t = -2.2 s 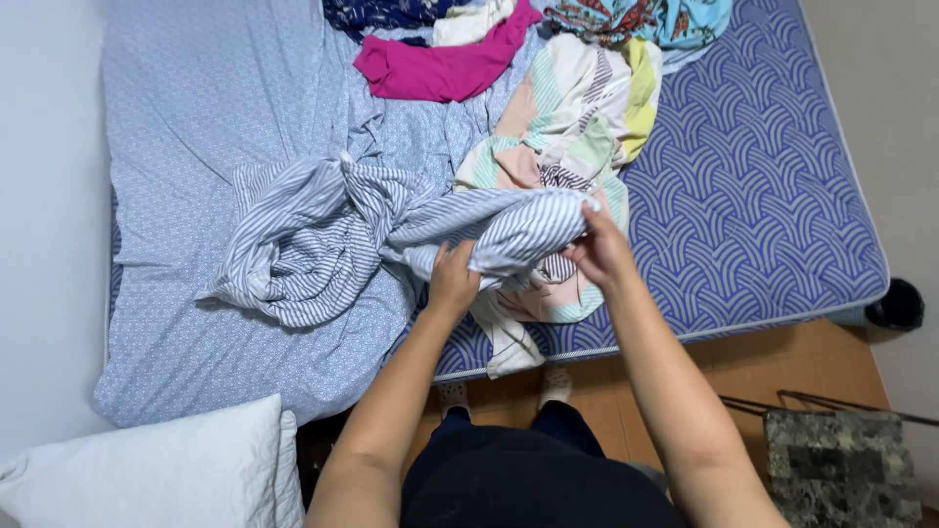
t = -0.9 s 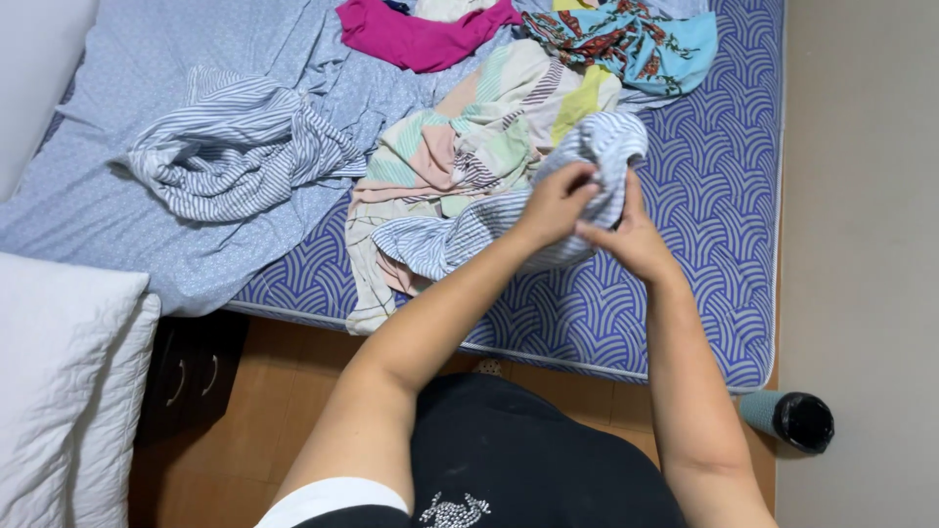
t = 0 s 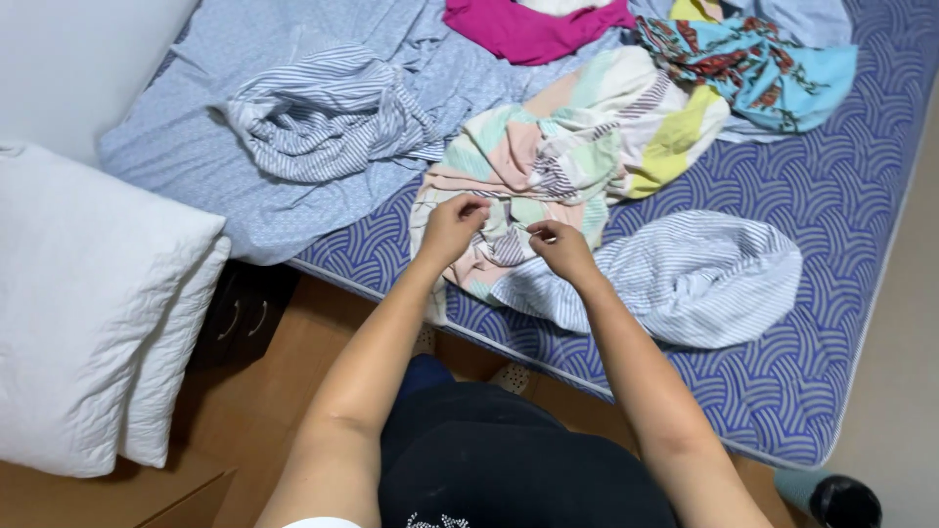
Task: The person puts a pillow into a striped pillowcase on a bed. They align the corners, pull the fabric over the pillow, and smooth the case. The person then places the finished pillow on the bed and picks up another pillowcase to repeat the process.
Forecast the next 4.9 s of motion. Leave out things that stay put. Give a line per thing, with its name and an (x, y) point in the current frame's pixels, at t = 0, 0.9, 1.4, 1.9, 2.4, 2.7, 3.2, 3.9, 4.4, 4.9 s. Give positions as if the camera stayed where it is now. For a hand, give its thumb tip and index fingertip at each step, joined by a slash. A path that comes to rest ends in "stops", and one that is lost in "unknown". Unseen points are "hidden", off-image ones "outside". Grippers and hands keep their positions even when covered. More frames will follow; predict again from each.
striped patchwork pillowcase: (323, 117) (357, 138) (341, 134) (353, 168) (384, 174) (401, 157) (420, 152) (431, 168) (451, 189) (433, 188)
left hand: (487, 213)/(489, 206) (399, 139)/(403, 140) (412, 141)/(409, 138) (371, 179)/(380, 166) (276, 121)/(294, 107) (229, 80)/(248, 67) (208, 72)/(213, 70) (327, 65)/(343, 60) (389, 168)/(398, 166) (369, 128)/(378, 112)
right hand: (531, 240)/(530, 229) (441, 133)/(461, 120) (403, 173)/(399, 168) (416, 178)/(400, 156) (431, 190)/(444, 175) (480, 148)/(489, 145) (607, 145)/(610, 135) (385, 174)/(387, 171) (455, 144)/(446, 146) (446, 174)/(441, 180)

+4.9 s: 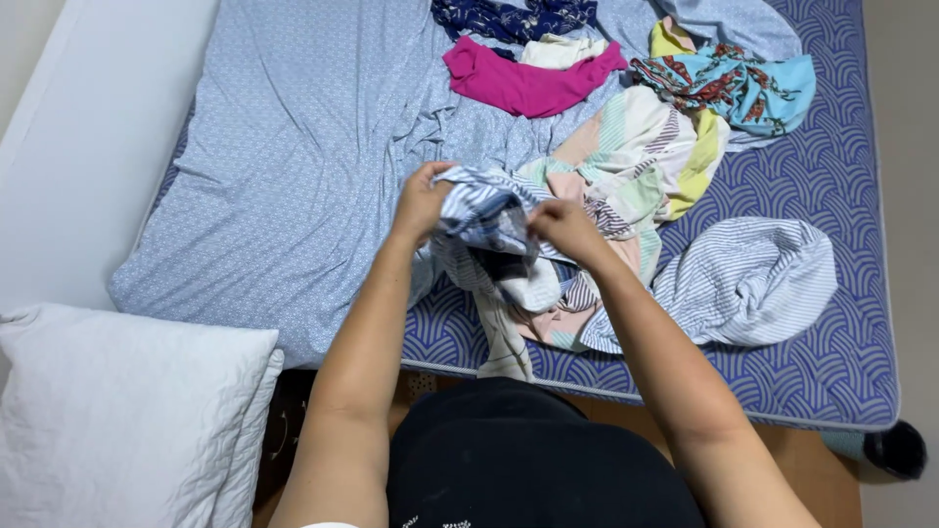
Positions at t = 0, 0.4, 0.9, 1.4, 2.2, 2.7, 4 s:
striped patchwork pillowcase: (491, 227) (512, 214) (510, 216) (492, 268) (410, 297) (402, 272) (538, 280)
left hand: (452, 182)/(457, 165) (491, 219)/(493, 174) (516, 225)/(503, 216) (474, 241)/(500, 226) (425, 243)/(422, 199) (356, 156)/(370, 155) (524, 200)/(531, 199)
right hand: (541, 211)/(535, 219) (540, 200)/(540, 178) (555, 199)/(540, 199) (504, 252)/(468, 225) (422, 210)/(431, 198) (448, 239)/(448, 231) (552, 217)/(548, 198)

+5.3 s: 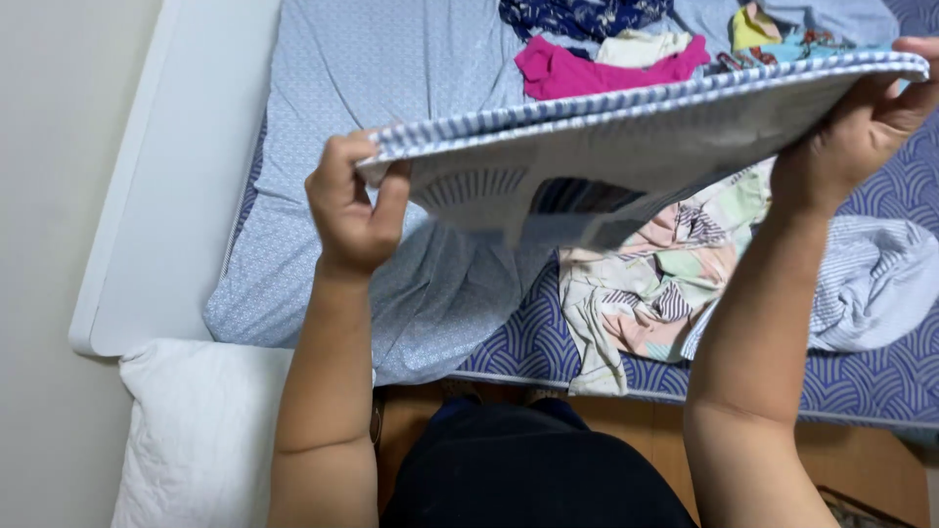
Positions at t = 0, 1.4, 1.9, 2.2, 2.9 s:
striped patchwork pillowcase: (602, 161) (496, 239) (502, 237) (496, 227) (547, 210)
left hand: (397, 168)/(394, 156) (441, 228)/(419, 225) (427, 229)/(413, 229) (426, 228)/(423, 241) (523, 244)/(501, 227)
right hand: (880, 62)/(898, 56) (533, 206)/(535, 212) (591, 178)/(613, 163) (502, 278)/(497, 252) (575, 197)/(588, 186)

